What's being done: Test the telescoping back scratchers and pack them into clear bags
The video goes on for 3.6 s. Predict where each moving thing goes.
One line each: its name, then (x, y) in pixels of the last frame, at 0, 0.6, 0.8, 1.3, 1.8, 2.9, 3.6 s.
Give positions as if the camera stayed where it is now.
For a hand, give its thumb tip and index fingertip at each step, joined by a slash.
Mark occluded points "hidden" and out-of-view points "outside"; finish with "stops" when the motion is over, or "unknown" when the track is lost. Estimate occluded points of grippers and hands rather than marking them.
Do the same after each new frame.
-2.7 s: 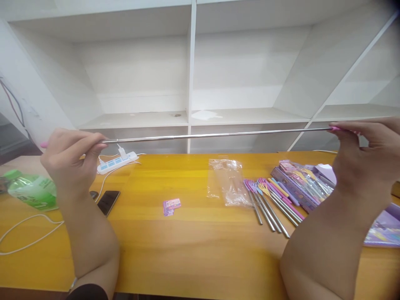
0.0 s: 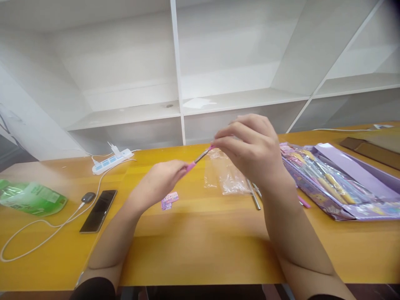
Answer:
pink telescoping back scratcher: (200, 157) (199, 155) (207, 163) (234, 147) (208, 153) (213, 156) (214, 166)
clear plastic sleeve bag: (213, 170) (213, 170) (210, 171) (205, 172) (184, 161) (190, 168) (184, 167)
left hand: (187, 170)/(189, 173) (204, 167)/(201, 175) (214, 186)/(213, 184) (199, 181)/(196, 184) (181, 159)/(185, 161) (186, 179)/(197, 159) (189, 180)/(193, 159)
right hand: (219, 139)/(214, 147) (201, 150)/(203, 122) (203, 144)/(202, 129) (225, 124)/(222, 126) (192, 166)/(192, 154) (202, 161)/(204, 167) (207, 164)/(199, 176)

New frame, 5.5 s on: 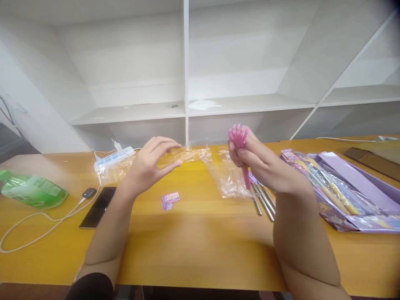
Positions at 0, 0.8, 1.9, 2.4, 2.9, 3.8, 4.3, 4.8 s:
pink telescoping back scratcher: (242, 157) (225, 160) (252, 161) (223, 124) (232, 145) (185, 166) (179, 176) (177, 178)
clear plastic sleeve bag: (150, 163) (165, 168) (197, 178) (184, 168) (185, 172) (182, 170) (177, 178) (176, 180)
left hand: (180, 163)/(182, 149) (191, 173)/(203, 161) (214, 179)/(208, 180) (197, 158)/(190, 162) (199, 165)/(195, 167) (191, 155)/(185, 159) (187, 153)/(184, 159) (187, 152)/(184, 157)
right hand: (235, 150)/(227, 154) (219, 163)/(231, 157) (222, 173)/(227, 179) (224, 142)/(227, 146) (234, 130)/(241, 135) (198, 160)/(196, 151) (207, 155)/(204, 149) (199, 160)/(197, 158)

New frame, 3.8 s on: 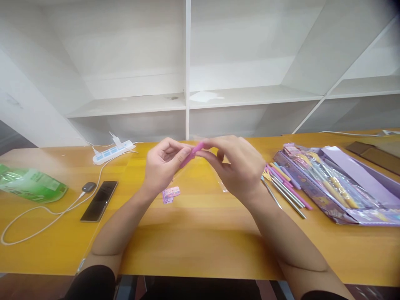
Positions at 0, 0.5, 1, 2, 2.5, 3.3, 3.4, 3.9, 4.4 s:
pink telescoping back scratcher: (186, 160) (181, 170) (179, 172) (194, 180) (183, 178) (188, 178) (188, 178) (192, 172) (190, 193)
clear plastic sleeve bag: (184, 164) (178, 173) (177, 174) (192, 182) (180, 182) (186, 180) (186, 180) (192, 174) (190, 194)
left hand: (193, 148)/(186, 153) (190, 146)/(185, 152) (189, 145)/(186, 150) (205, 157)/(206, 158) (198, 152)/(198, 157) (197, 153)/(194, 159) (194, 150)/(191, 158) (196, 152)/(196, 156) (208, 170)/(203, 168)
right hand: (201, 153)/(198, 144) (210, 148)/(208, 142) (202, 153)/(199, 151) (209, 144)/(205, 140) (201, 156)/(193, 150) (189, 156)/(203, 166) (192, 156)/(201, 169) (194, 163)/(208, 167) (198, 193)/(188, 163)

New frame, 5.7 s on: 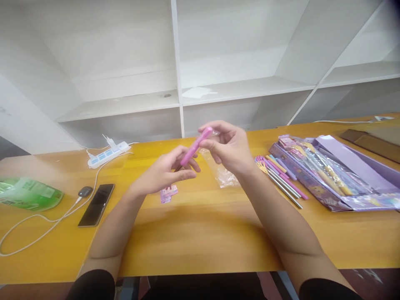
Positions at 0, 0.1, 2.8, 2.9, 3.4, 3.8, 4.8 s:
pink telescoping back scratcher: (186, 158) (195, 148) (196, 199) (195, 198) (197, 183) (183, 189) (186, 185)
clear plastic sleeve bag: (186, 158) (195, 148) (195, 192) (194, 191) (196, 178) (184, 182) (186, 178)
pink printed label card: (170, 190) (170, 190) hidden hidden (195, 171) (192, 182) (191, 174)
left hand: (196, 170)/(195, 160) (192, 166)/(189, 159) (189, 164)/(192, 161) (189, 162)/(192, 162) (189, 159)/(190, 158) (184, 151)/(187, 158) (183, 171)/(185, 156)
right hand: (196, 143)/(199, 133) (207, 130)/(211, 121) unknown

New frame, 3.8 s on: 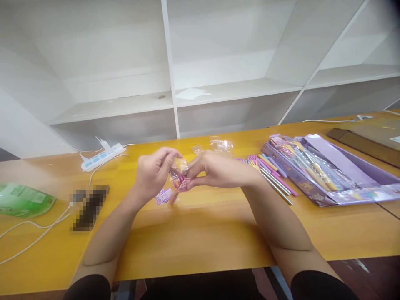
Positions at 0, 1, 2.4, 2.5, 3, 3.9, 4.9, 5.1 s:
pink telescoping back scratcher: (176, 190) (179, 186) (179, 188) (179, 188) (177, 187) (182, 182) (178, 185) (178, 186)
clear plastic sleeve bag: (177, 183) (179, 179) (178, 180) (179, 180) (177, 179) (182, 177) (179, 180) (178, 181)
pink printed label card: (186, 182) (184, 175) (179, 157) (179, 157) (177, 160) (184, 153) (178, 147) (180, 148)
left hand: (176, 153)/(180, 159) (176, 172)/(177, 158) (171, 149)/(172, 146) (170, 150)/(172, 147) (171, 149)/(171, 146) (188, 162)/(189, 160) (181, 156)/(184, 149) (182, 157)/(186, 150)
right hand: (183, 190)/(186, 195) (184, 179)/(185, 187) (186, 159)/(183, 159) (186, 159)/(181, 159) (188, 165)/(184, 164) (188, 147)/(182, 148) (196, 148)/(195, 147) (184, 153)/(182, 148)

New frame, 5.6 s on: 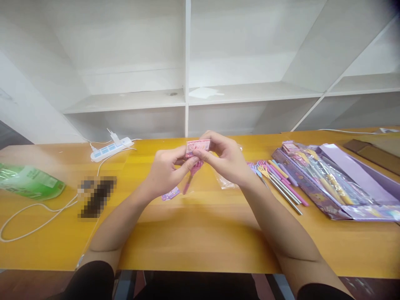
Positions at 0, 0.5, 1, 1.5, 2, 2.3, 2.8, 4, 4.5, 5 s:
pink telescoping back scratcher: (190, 178) (193, 179) (203, 179) (319, 144) (338, 167) (338, 165) hidden hidden hidden hidden
clear plastic sleeve bag: (191, 172) (194, 174) (201, 174) (316, 134) (336, 162) (336, 160) hidden hidden hidden hidden
pink printed label card: (198, 148) (201, 152) (193, 147) (306, 109) (326, 139) (327, 137) hidden hidden hidden hidden
yellow hand-shaped back scratcher: (278, 188) (278, 188) (278, 188) (278, 188) (278, 188) (278, 188) (278, 188) (278, 188) (247, 144) (297, 94)
yellow handle grip: (278, 170) (278, 170) (278, 170) (278, 170) (278, 170) (278, 170) (278, 170) hidden (227, 156) (190, 146)
left hand: (198, 158)/(199, 164) (202, 165)/(205, 166) (202, 157)/(202, 150) (213, 167)/(213, 161) (217, 176)/(218, 168) (213, 174)/(215, 165) (216, 177)/(217, 175) (216, 191)/(220, 190) (214, 178)/(217, 158) (191, 152)/(187, 163)
right hand: (191, 153)/(197, 151) (189, 156)/(201, 154) (199, 152)/(198, 139) (305, 151)/(304, 151) (329, 170)/(350, 163) (343, 166)/(378, 157) (288, 177)/(290, 185) (271, 171)/(277, 166) (237, 156)/(247, 161) (272, 95)/(240, 128)

